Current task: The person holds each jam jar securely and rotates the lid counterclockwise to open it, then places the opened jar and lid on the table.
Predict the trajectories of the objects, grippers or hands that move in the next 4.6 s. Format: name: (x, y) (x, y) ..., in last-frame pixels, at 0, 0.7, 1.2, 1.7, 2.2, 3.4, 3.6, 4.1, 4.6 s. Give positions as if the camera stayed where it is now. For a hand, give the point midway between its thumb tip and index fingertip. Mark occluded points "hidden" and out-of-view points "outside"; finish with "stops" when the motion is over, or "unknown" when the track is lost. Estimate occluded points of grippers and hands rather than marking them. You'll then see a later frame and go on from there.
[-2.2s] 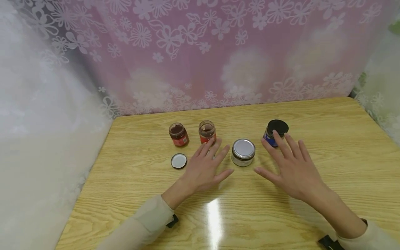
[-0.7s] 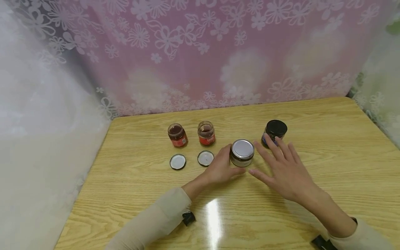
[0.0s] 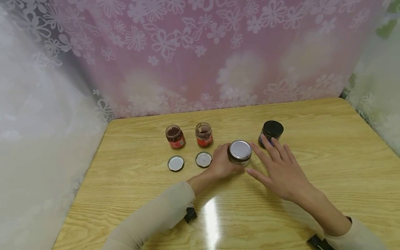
glass jam jar with white and purple label: (239, 158) (240, 158) (240, 157) (236, 155) stops
silver metal jar lid with jam-stained underside: (240, 149) (241, 149) (240, 150) (237, 146) (239, 146) (235, 142) (237, 143) (239, 145) (239, 147)

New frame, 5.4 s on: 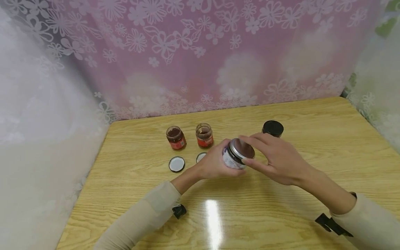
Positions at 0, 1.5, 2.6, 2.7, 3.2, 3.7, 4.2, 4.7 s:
glass jam jar with white and purple label: (234, 157) (235, 164) (235, 170) (235, 170) (235, 170) (235, 172) stops
silver metal jar lid with jam-stained underside: (242, 149) (245, 155) (245, 162) (245, 163) (245, 162) (247, 167) stops
left hand: (246, 159) (245, 167) (245, 173) (244, 173) (243, 173) (243, 176) (243, 179) (243, 179)
right hand: (246, 150) (243, 154) (244, 164) (244, 165) (248, 158) (248, 168) stops

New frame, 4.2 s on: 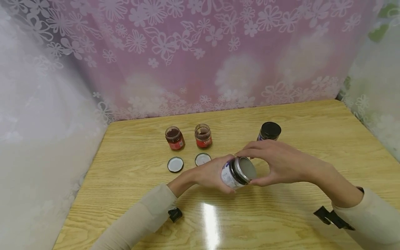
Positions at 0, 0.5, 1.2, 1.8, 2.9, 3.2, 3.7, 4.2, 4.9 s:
glass jam jar with white and purple label: (234, 174) (234, 174) (234, 177) (233, 177) (228, 154) (227, 148) (233, 142) (236, 140) (239, 141)
silver metal jar lid with jam-stained underside: (246, 169) (246, 168) (246, 172) (247, 170) (260, 153) (263, 154) (263, 157) stops
left hand: (241, 179) (241, 179) (242, 182) (241, 183) (236, 157) (234, 149) (239, 144) (241, 142) (243, 143)
right hand: (247, 170) (244, 169) (246, 175) (249, 174) (264, 153) (266, 154) (267, 157) stops

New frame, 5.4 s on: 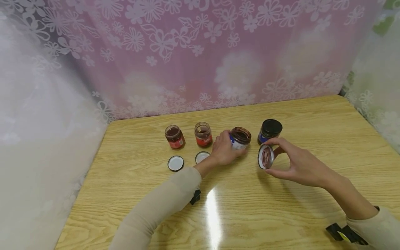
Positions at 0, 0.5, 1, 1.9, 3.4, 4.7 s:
silver metal jar lid with jam-stained underside: (266, 157) (266, 159) (266, 160) (266, 165) (263, 166) (254, 163)
left hand: (242, 140) (243, 140) (243, 141) (241, 139) (238, 144) (170, 137)
right hand: (269, 157) (270, 158) (270, 161) (269, 165) (267, 164) (258, 162)

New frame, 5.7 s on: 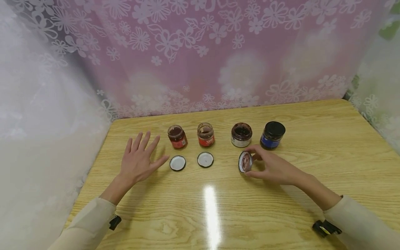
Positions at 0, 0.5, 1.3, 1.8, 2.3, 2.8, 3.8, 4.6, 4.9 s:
silver metal jar lid with jam-stained underside: (246, 162) (243, 162) (242, 172) stops
right hand: (249, 161) (246, 161) (246, 161) (245, 170) (245, 169) (246, 167) (262, 149) (287, 141) (291, 141)

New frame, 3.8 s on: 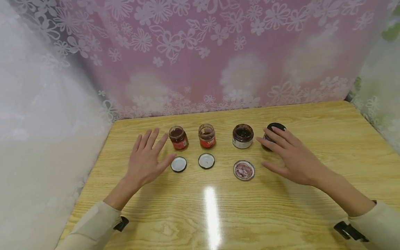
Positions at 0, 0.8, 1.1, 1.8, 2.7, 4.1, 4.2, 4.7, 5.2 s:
left hand: (176, 145) (194, 138) (202, 138) (218, 139) (239, 142) (276, 147) (276, 146) (274, 142) (271, 143)
right hand: (264, 151) (288, 142) (292, 142) (299, 144) (305, 146) (313, 150) (312, 150) unknown

